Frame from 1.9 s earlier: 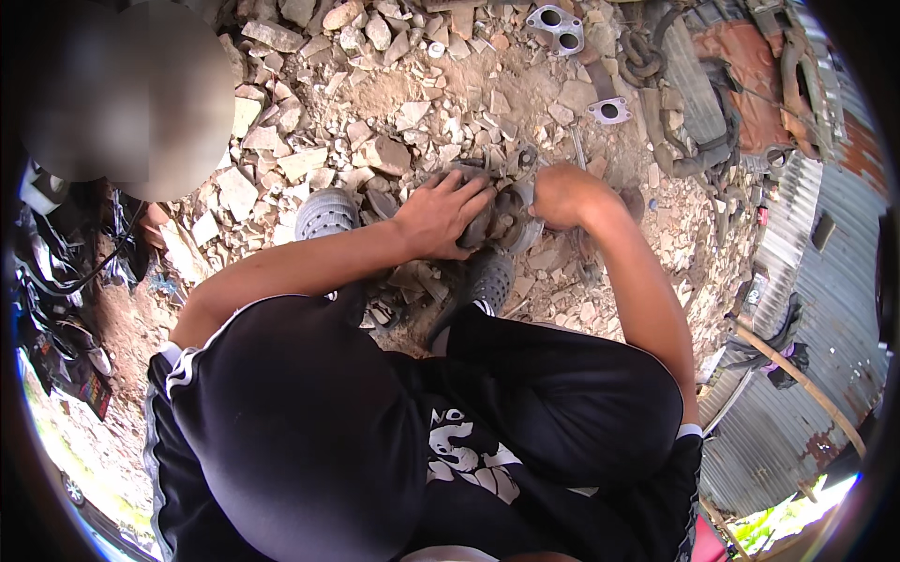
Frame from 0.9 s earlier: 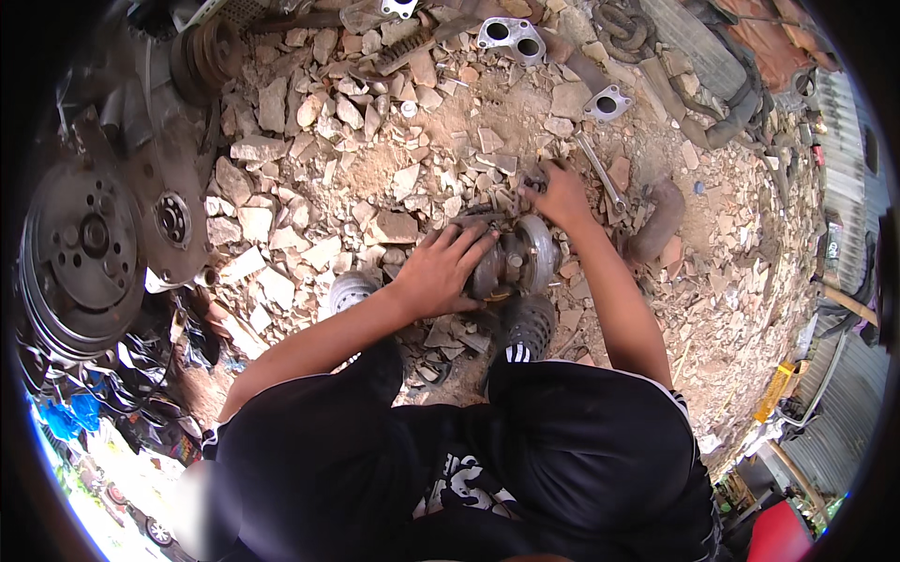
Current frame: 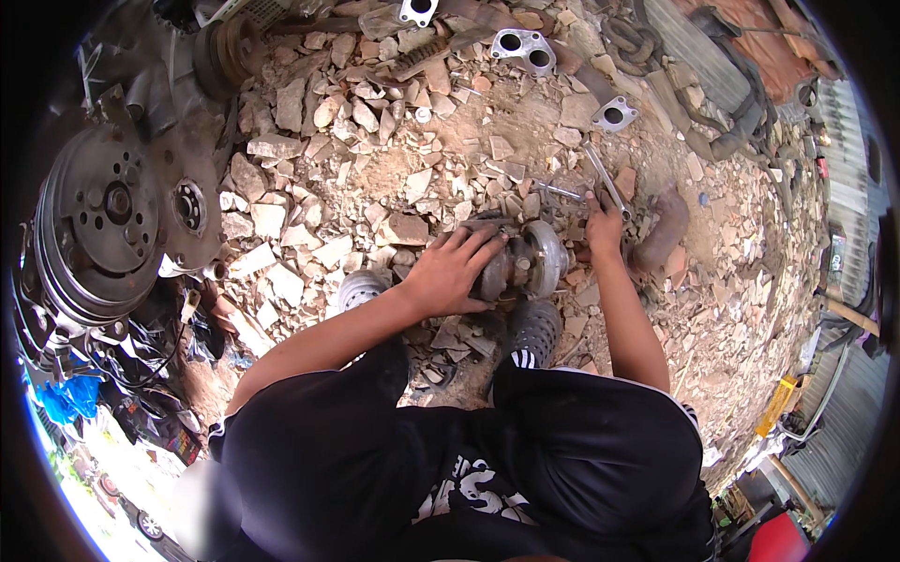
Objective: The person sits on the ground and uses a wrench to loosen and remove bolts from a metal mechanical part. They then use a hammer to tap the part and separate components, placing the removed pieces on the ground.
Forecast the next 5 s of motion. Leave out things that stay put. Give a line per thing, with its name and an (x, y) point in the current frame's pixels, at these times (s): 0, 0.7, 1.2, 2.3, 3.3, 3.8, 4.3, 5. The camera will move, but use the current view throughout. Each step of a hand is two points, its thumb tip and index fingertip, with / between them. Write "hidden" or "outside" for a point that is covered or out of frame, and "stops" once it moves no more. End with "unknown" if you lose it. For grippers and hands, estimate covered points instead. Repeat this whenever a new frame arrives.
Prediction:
left hand: (482, 307)/(500, 235) (432, 288)/(425, 237) (412, 270)/(410, 252) (419, 274)/(415, 261) stops
right hand: (586, 190)/(591, 189) (542, 160)/(543, 149) (493, 134)/(490, 117) (507, 144)/(505, 124) (506, 117)/(507, 92) (499, 119)/(501, 98) (513, 74)/(517, 48) (527, 46)/(526, 21)

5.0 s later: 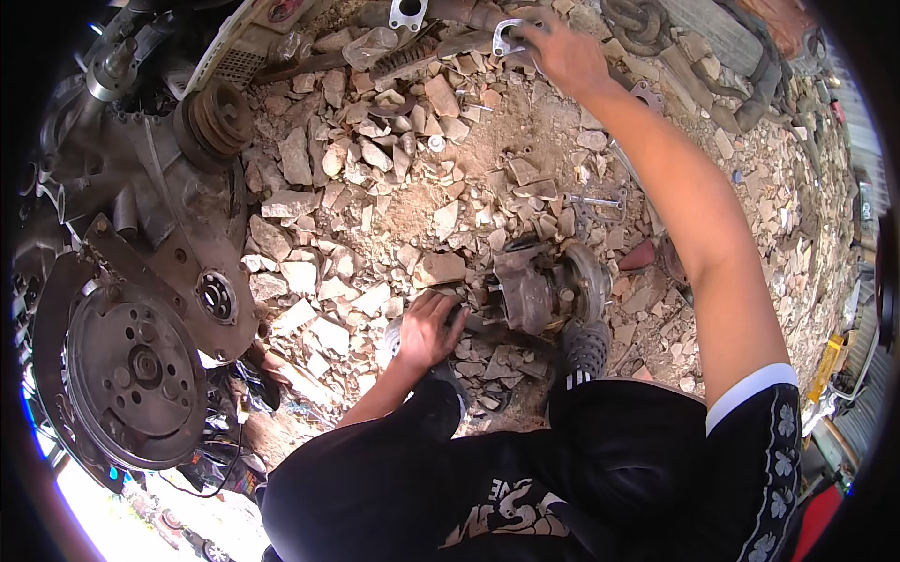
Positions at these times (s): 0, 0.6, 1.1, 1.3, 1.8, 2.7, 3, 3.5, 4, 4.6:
right hand: (530, 47)/(522, 19) (571, 30)/(545, 11) (583, 60)/(580, 26) (603, 103)/(600, 73) (603, 142)/(613, 117) (537, 86)/(524, 73) (528, 82)/(524, 72) (541, 72)/(541, 69) (579, 107)/(569, 86) (599, 126)/(596, 110)

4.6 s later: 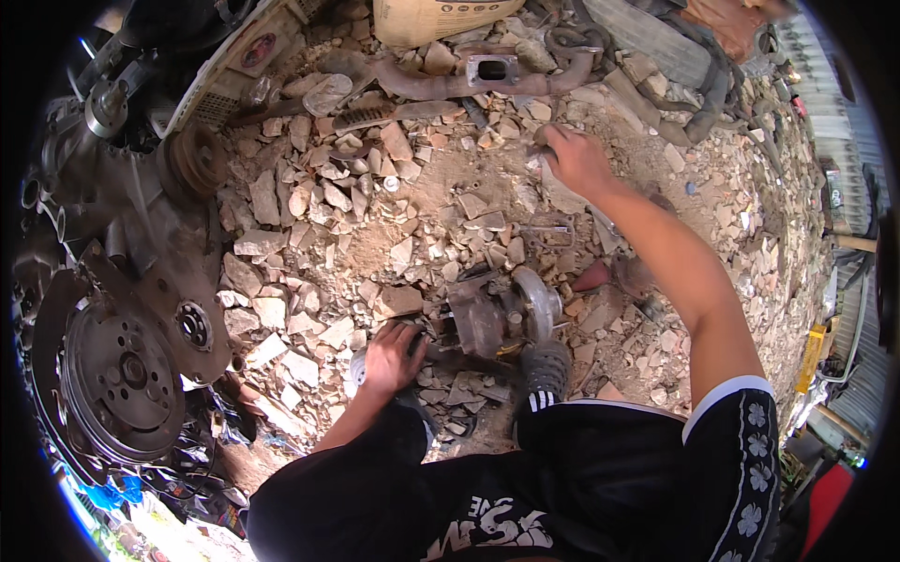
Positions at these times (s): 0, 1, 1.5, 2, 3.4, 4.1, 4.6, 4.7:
small silver wrench: (546, 229) (546, 229) (546, 229) (546, 229) (540, 222) (564, 204) (576, 244) (576, 244)
long combination wrench: (585, 203) (585, 203) (585, 203) (588, 175) stops
right hand: (548, 155)/(545, 139) (558, 202)/(555, 166) (604, 171)/(605, 149) (583, 184)/(591, 171) (562, 228)/(549, 212) (563, 219)/(567, 203) (565, 260)/(564, 231) (551, 269)/(547, 239)

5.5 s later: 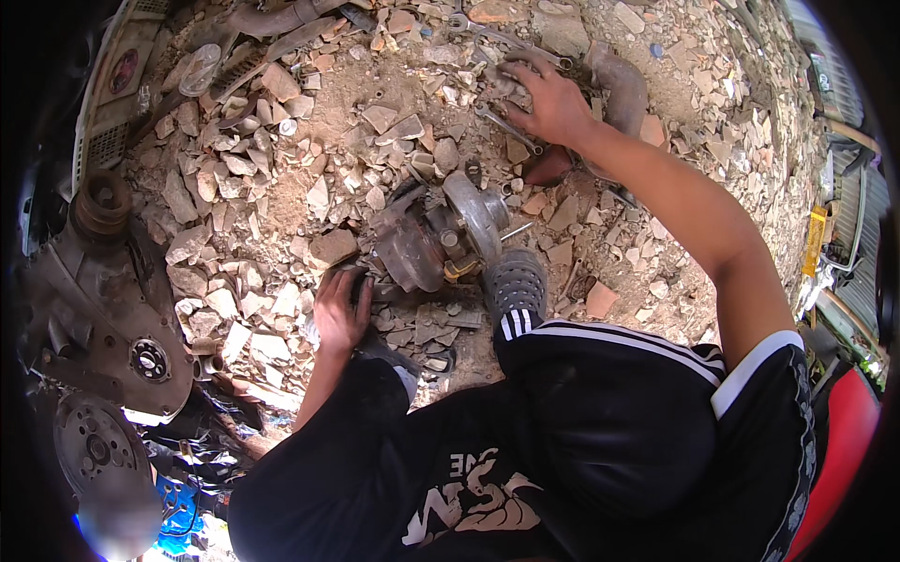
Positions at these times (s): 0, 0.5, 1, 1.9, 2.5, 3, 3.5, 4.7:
right hand: (506, 105)/(504, 66) (484, 160)/(476, 130) (468, 153)/(444, 135) (434, 173)/(407, 156) (435, 109)/(411, 86) (433, 69)/(425, 54) (431, 89)/(411, 68) (377, 169)/(350, 153)

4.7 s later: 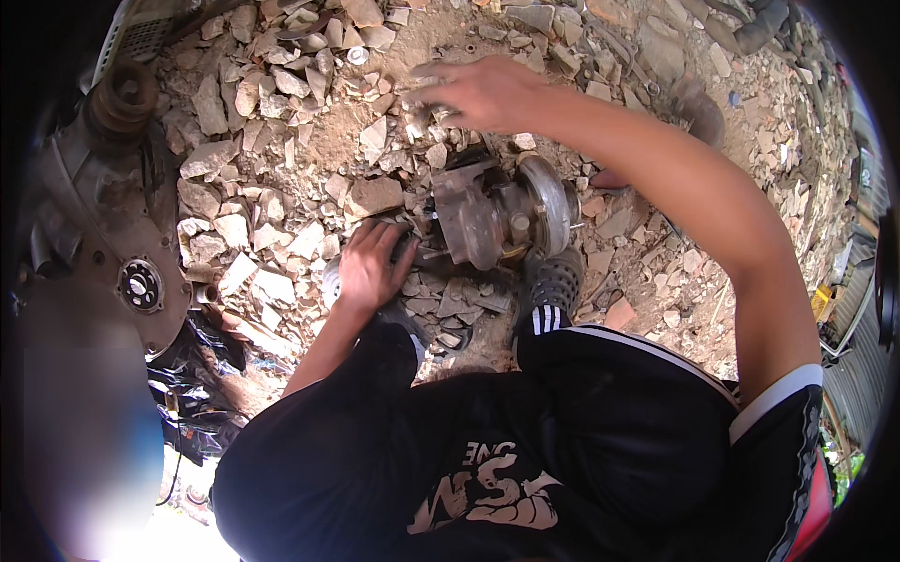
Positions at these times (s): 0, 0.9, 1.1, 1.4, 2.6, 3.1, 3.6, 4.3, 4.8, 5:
curved metal clamp plate: hidden hidden hidden hidden hidden hidden hidden (335, 11) (401, 59) (407, 90)
left hand: (411, 243)/(404, 228) (426, 235)/(420, 213) (406, 233)/(408, 207) (297, 330)/(329, 267) (414, 169)/(394, 137) (328, 25)/(339, 7) (327, 40)/(335, 22) (326, 27)/(322, 16) (398, 56)/(391, 53) (401, 91)/(401, 84)
right hand: (449, 125)/(424, 101) (679, 261)/(685, 233) (715, 328)/(718, 281) (781, 289)/(783, 234) (526, 236)/(536, 197) (705, 140)/(707, 65) (597, 85)/(587, 52) (536, 2)/outside outside outside

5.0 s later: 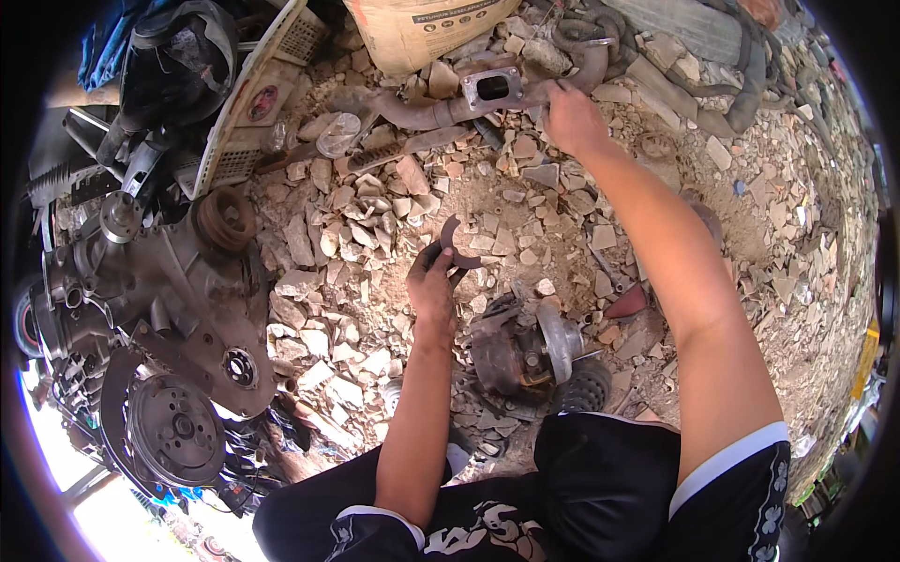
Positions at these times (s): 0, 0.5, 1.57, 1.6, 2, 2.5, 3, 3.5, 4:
rusty exhaust manifold: (494, 98) (498, 99) (488, 136) stops
curved metal clamp plate: (451, 247) (450, 226) (449, 238) (448, 240) (434, 261) (475, 210) (479, 291) (433, 389) (454, 419)
curved metal clamp plate: hidden hidden (496, 63) (496, 63) (498, 57) (621, 128) (677, 359) (499, 407) (510, 433)
left hand: (446, 249)/(447, 241) (446, 230)/(447, 223) (442, 239)/(445, 230) (440, 243)/(443, 234) (429, 265)/(431, 255) (463, 222)/(482, 205) (464, 305)/(479, 281) (423, 407)/(431, 378) (448, 436)/(451, 403)
right hand: (555, 112)/(544, 89) (547, 113)/(543, 89) (523, 74)/(533, 68) (518, 72)/(528, 66) (495, 61)/(509, 54) (624, 131)/(632, 123) (685, 380)/(706, 340) (505, 420)/(517, 405) (509, 449)/(523, 414)

